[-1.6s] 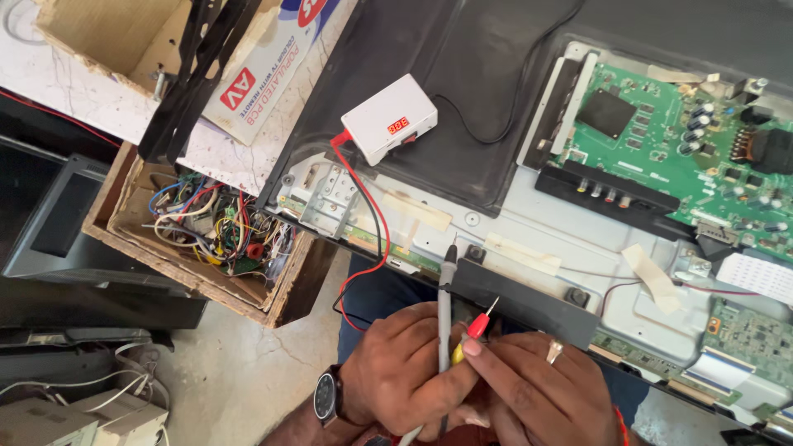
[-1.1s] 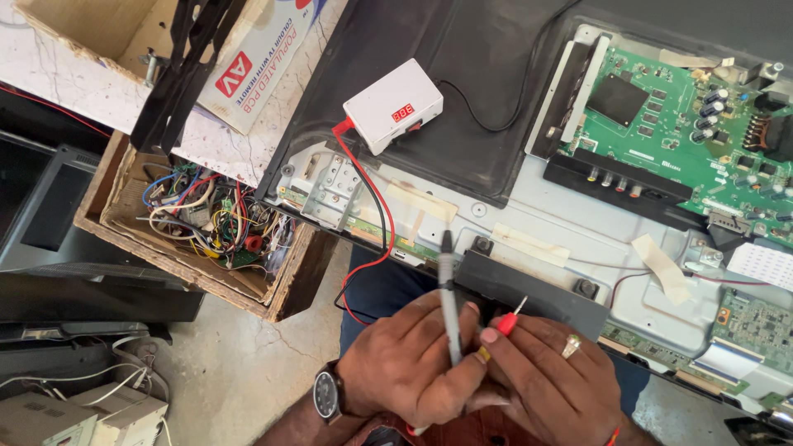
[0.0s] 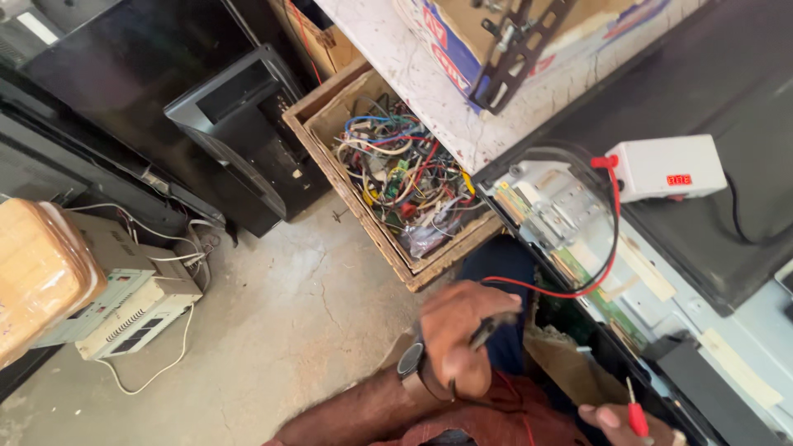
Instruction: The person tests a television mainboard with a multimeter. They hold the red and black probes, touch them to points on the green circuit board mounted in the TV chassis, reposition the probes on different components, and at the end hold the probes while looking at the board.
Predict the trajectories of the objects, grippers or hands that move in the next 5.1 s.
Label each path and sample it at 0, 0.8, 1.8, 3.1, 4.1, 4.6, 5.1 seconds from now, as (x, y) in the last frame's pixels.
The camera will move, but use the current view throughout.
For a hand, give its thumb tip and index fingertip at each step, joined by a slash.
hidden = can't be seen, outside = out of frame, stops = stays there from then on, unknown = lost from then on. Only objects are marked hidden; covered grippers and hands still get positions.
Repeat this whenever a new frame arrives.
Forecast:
grey test probe with black tip and black lead: (483, 332) (518, 316) (493, 322) (496, 345) (474, 345) (468, 346) (464, 354)
grey test probe with red tip and red lead: (639, 427) (671, 397) (550, 430) (575, 399) (554, 389) (554, 383) (552, 379)
left hand: (455, 363)/(509, 305) (511, 322)/(514, 323) (475, 323)/(473, 310) (481, 348)/(476, 334) (501, 362)/(499, 333) stops
right hand: (580, 408)/(580, 379) (636, 383)/(630, 352) (501, 430)/(518, 384) (542, 383)/(539, 352) (525, 371)/(522, 350) (520, 368)/(518, 347) (514, 367)/(513, 348)

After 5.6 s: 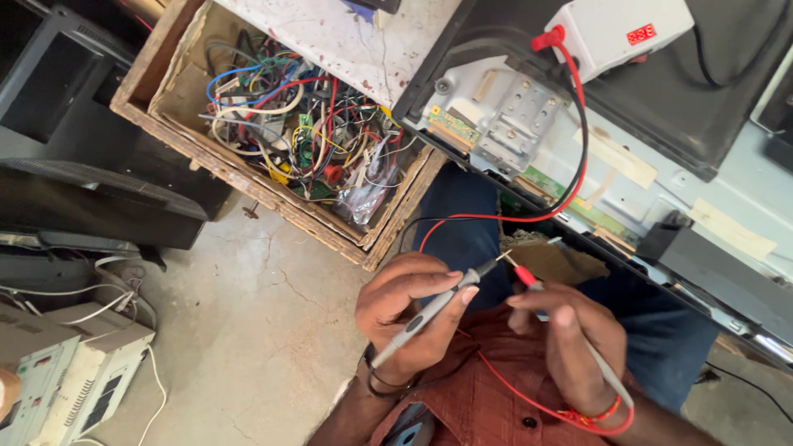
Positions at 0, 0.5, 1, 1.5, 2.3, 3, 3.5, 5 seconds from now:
grey test probe with black tip and black lead: (434, 308) (450, 315) (456, 335) (461, 337) (458, 319) (455, 327) (444, 318) (432, 315)
grey test probe with red tip and red lead: (572, 332) (577, 376) (549, 363) (551, 372) (548, 377) (565, 380) (563, 363) (750, 431)
left hand: (473, 287)/(454, 275) (497, 307)/(476, 284) (500, 318)/(491, 289) (508, 329)/(491, 299) (498, 327)/(498, 301) (493, 309)/(478, 300) (481, 303)/(462, 296) (460, 300)/(444, 289)
right hand: (561, 314)/(523, 302) (529, 347)/(536, 336) (512, 316)/(521, 315) (510, 319)/(527, 324) (511, 337)/(526, 335) (511, 322)/(542, 335) (540, 335)/(548, 307) (726, 406)/(765, 380)

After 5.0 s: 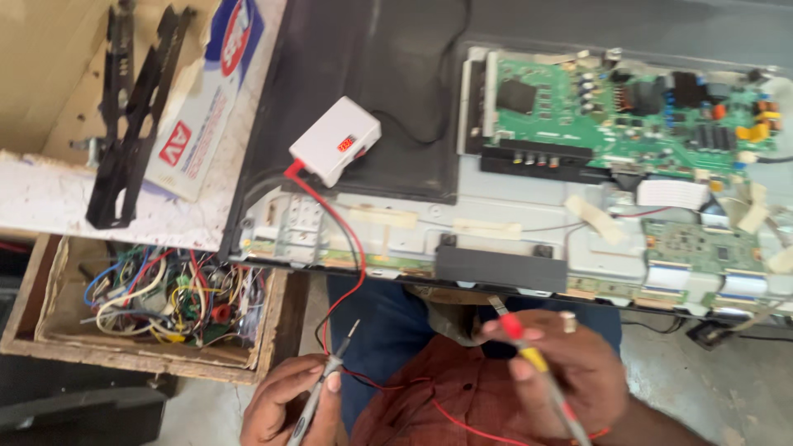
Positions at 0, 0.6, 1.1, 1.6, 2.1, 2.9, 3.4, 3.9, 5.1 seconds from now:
grey test probe with black tip and black lead: (313, 399) (472, 254) (568, 19) (551, 11) (561, 15) (571, 26) (577, 34) (581, 42) (586, 53)
grey test probe with red tip and red lead: (545, 375) outside (780, 25) (687, 23) (668, 36) (663, 40) (659, 42) (656, 45) (651, 36)
left hand: (337, 374)/(315, 371) (497, 220)/(488, 196) outside (580, 22)/(570, 15) (584, 25)/(573, 20) (576, 33)/(578, 24) (592, 35)/(590, 21) (595, 37)/(586, 27) (591, 50)/(588, 30)
right hand: (531, 363)/(532, 331) outside (722, 21)/outside (636, 25)/(629, 31) (620, 41)/(613, 46) (614, 46)/(611, 49) (610, 48)/(609, 51) (607, 53)/(606, 54) (606, 59)/(604, 54)

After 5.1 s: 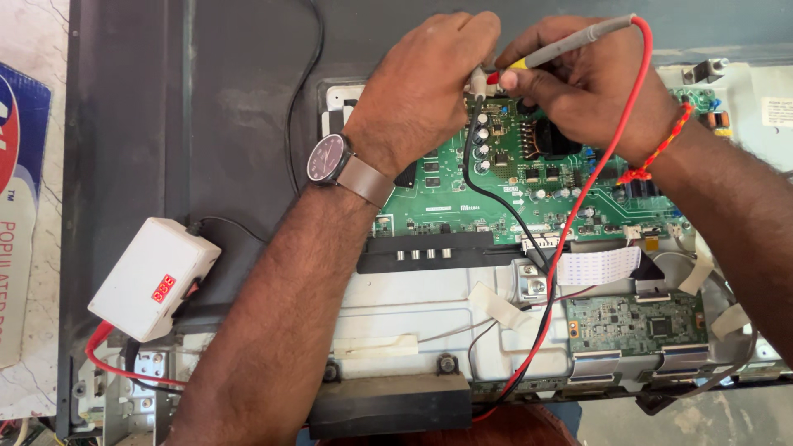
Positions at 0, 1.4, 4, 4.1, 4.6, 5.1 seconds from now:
grey test probe with black tip and black lead: (478, 82) (503, 98) (492, 86) (490, 89) stops
grey test probe with red tip and red lead: (560, 48) (557, 58) hidden (512, 78) (521, 65) (531, 62)
left hand: (485, 74)/(473, 54) (489, 81)/(494, 62) (462, 96)/(463, 89) (464, 95)/(469, 83) (472, 88)/(494, 64) (477, 84)/(510, 55)
right hand: (507, 84)/(503, 75) (511, 85)/(511, 81) (517, 79)/(515, 88) (512, 79)/(510, 86) (507, 82)/(508, 70) (508, 81)/(500, 60)

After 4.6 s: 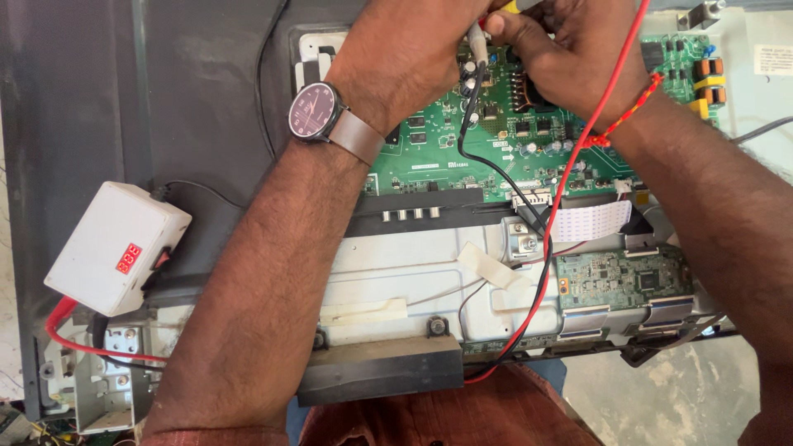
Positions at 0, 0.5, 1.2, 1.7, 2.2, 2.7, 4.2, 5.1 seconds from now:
grey test probe with black tip and black lead: (477, 43) (478, 41) (475, 45) (484, 39) (484, 37) (488, 35) (498, 28) (490, 30)
grey test probe with red tip and red lead: (511, 7) (522, 2) outside outside outside outside outside outside
left hand: (458, 35)/(482, 7) (463, 31)/outside (486, 28)/(472, 6) (477, 34)/(471, 9) (470, 38)/(468, 10) (459, 36)/(474, 3) (464, 27)/outside (455, 36)/(470, 4)
right hand: (495, 28)/(497, 13) (496, 25)/outside (493, 30)/(491, 23) (493, 28)/(489, 17) (494, 30)/(486, 19) (497, 28)/(487, 16) (516, 30)/(494, 13) (500, 26)/(491, 14)

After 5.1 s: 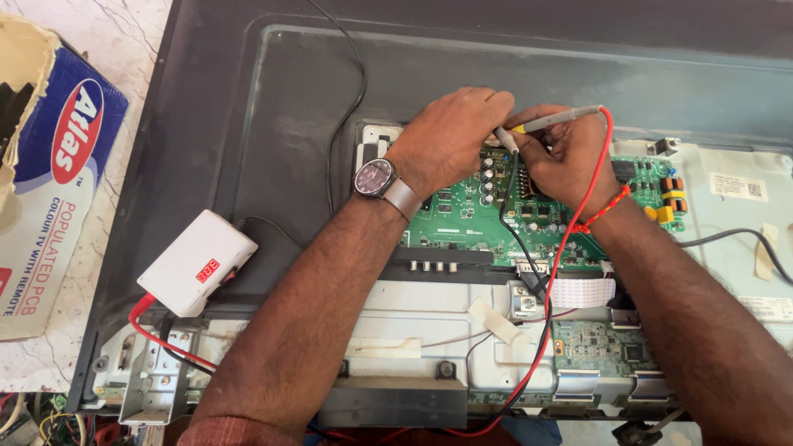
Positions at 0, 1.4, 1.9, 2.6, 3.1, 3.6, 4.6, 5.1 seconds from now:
grey test probe with black tip and black lead: (506, 139) (526, 130) (520, 138) (496, 138) (487, 138) stops
grey test probe with red tip and red lead: (554, 119) (556, 116) (563, 115) (544, 121) stops
left hand: (478, 139)/(492, 120) (515, 132)/(517, 100) (504, 132)/(504, 120) (505, 134)/(486, 125) (478, 128)/(485, 122) (476, 123)/(481, 121) (477, 128)/(483, 122) (480, 129)/(484, 123)

